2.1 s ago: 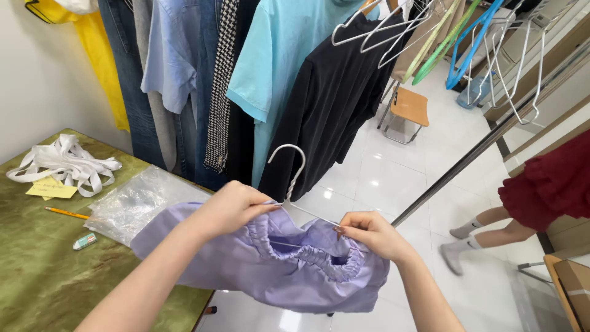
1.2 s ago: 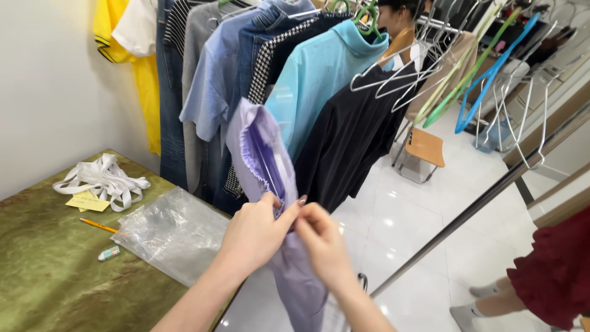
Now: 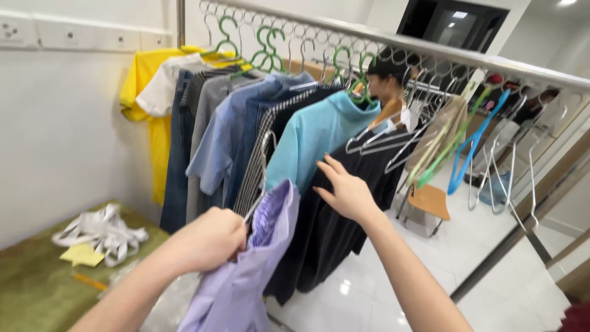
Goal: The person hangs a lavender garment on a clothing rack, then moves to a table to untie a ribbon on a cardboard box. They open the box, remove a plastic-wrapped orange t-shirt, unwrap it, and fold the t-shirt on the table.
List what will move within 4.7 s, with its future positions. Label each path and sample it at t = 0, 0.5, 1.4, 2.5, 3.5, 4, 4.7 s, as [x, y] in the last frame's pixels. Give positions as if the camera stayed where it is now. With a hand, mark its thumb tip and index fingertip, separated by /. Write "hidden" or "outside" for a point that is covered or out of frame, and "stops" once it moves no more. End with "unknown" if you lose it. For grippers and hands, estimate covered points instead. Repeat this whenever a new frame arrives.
lavender garment: [247, 267] [276, 181] [350, 148] [349, 153] [273, 232] stops
white wire hanger: [263, 189] [290, 154] [390, 82] [377, 103] hidden hidden hidden
black long-sleeved top: [336, 217] [338, 213] [367, 182] [364, 183] [298, 268] stops
left hand: [240, 234]/[238, 256] [268, 188]/[261, 205] [371, 113]/[370, 119] [370, 125]/[355, 124] outside unknown
right hand: [316, 190]/[319, 162] [345, 188]/[359, 191] [359, 192]/[368, 195] [359, 184]/[361, 181] outside unknown

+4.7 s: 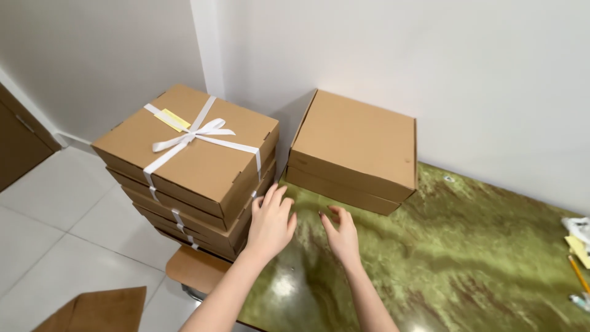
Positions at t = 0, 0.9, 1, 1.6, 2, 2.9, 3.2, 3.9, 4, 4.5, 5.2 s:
flat cardboard box: [189, 148] [189, 148] [197, 148] [182, 143] [176, 135] [346, 265] outside [501, 304] [509, 295] [533, 252] [524, 248]
white ribbon: [192, 135] [192, 135] [196, 141] [184, 134] [181, 126] [369, 269] outside [514, 308] [518, 297] [534, 253] [513, 257]
yellow paper note: [172, 120] [172, 120] [167, 121] [154, 114] [146, 103] [333, 222] [419, 289] [493, 269] [498, 262] [517, 233] [489, 235]
left hand: [292, 214]/[290, 204] [159, 132]/[140, 111] [152, 133]/[137, 114] [111, 104]/[123, 111] [90, 88]/[107, 92] [282, 207]/[290, 192] [379, 271]/[372, 249] [461, 255]/[450, 249] [473, 249]/[460, 243] [514, 228]/[486, 224] [513, 252]/[503, 235]
right hand: [321, 215]/[329, 208] [234, 167]/[258, 174] [211, 154]/[241, 161] [195, 143]/[224, 153] [188, 145]/[225, 149] outside outside outside outside outside [505, 236]/[504, 233]

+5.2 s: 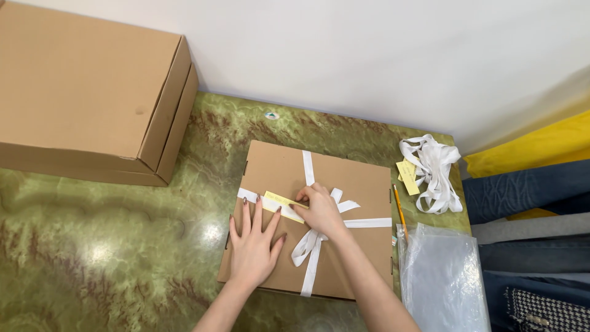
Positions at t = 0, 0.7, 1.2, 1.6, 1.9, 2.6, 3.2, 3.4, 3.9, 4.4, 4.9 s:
yellow paper note: [284, 207] [362, 163] [410, 179] stops
left hand: [284, 236]/[278, 213] [289, 225]/[276, 197] [291, 224]/[279, 198] [290, 223]/[280, 197] [288, 225]/[278, 199] [287, 225]/[277, 197] [286, 225]/[276, 198] [286, 224]/[276, 198] [285, 224]/[276, 198] [287, 229]/[284, 207] [312, 232]/[312, 223]
right hand: [296, 207]/[298, 202] [373, 171]/[373, 171] [424, 181]/[428, 182] [379, 203]/[375, 195] [331, 232]/[337, 231] [371, 272]/[371, 277] [390, 249]/[390, 245] [348, 230]/[353, 234] [351, 178]/[353, 181] [329, 224]/[330, 211] [328, 234]/[329, 233]

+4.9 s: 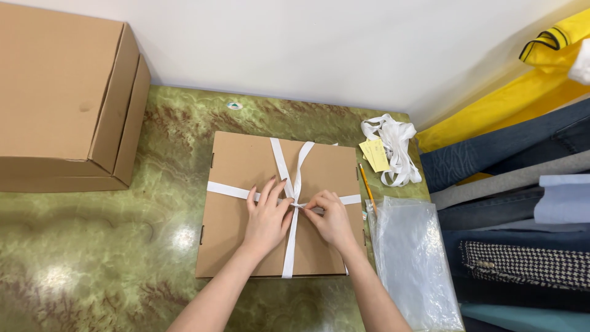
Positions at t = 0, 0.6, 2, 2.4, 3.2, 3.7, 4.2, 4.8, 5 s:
white ribbon: [297, 205] [297, 208] [290, 202] [288, 198] [281, 195] [257, 194] [278, 192] [310, 167] [318, 144]
left hand: [291, 212]/[290, 203] [292, 212]/[291, 207] [284, 201]/[285, 200] [279, 194]/[280, 193] [269, 201]/[267, 206] [84, 166]/[107, 179] [261, 183]/[244, 178] [271, 175]/[266, 188] [281, 138]/[277, 157]
right hand: [306, 213]/[307, 211] [303, 218]/[304, 216] [296, 225]/[297, 226] [300, 213]/[302, 202] [295, 204]/[297, 202] [294, 202]/[301, 207] [303, 199]/[309, 198] [366, 162]/[370, 164] [366, 158]/[369, 157]

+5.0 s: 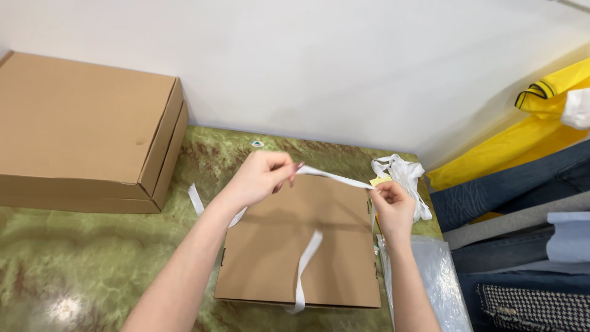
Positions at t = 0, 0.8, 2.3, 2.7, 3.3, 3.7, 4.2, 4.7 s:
white ribbon: [327, 177] [367, 166] [402, 194] [429, 173] [503, 177] [472, 200] [429, 173] [567, 190]
left hand: [297, 170]/[292, 185] [350, 171]/[344, 125] [426, 164]/[409, 189] [414, 176]/[400, 140] [399, 227]/[398, 233] [377, 181]/[368, 196] [437, 174]/[429, 164] [404, 238]/[399, 250]
right hand: [371, 192]/[374, 190] [346, 143]/[332, 174] [371, 216]/[412, 159] [403, 155]/[385, 192] outside/[552, 176] [531, 167]/[507, 185] [418, 165]/[404, 166] outside/[550, 189]

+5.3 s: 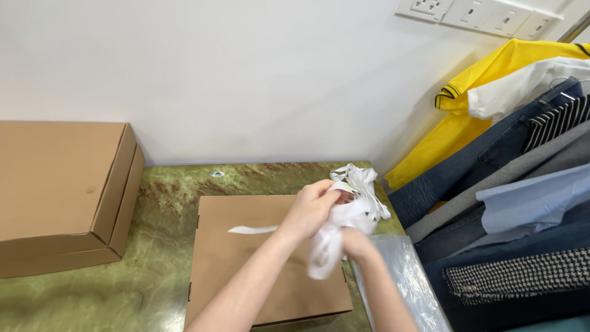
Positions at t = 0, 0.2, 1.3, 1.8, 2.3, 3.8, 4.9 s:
flat cardboard box: [267, 260] [267, 260] [267, 260] [267, 260] [267, 260] [291, 243] [205, 267]
white ribbon: [336, 226] [328, 238] [376, 151] [358, 174] [359, 177] [339, 219] [339, 219]
left hand: [343, 190]/[351, 194] [339, 201]/[347, 198] [277, 228]/[267, 213] [278, 228]/[269, 212] [264, 234]/[251, 220] [212, 316]/[221, 319] outside/[72, 306]
right hand: [337, 206]/[335, 217] [326, 220]/[327, 226] [362, 166]/[370, 170] [362, 193]/[372, 185] [356, 199]/[371, 184] [368, 273]/[372, 258] [290, 288]/[309, 278]

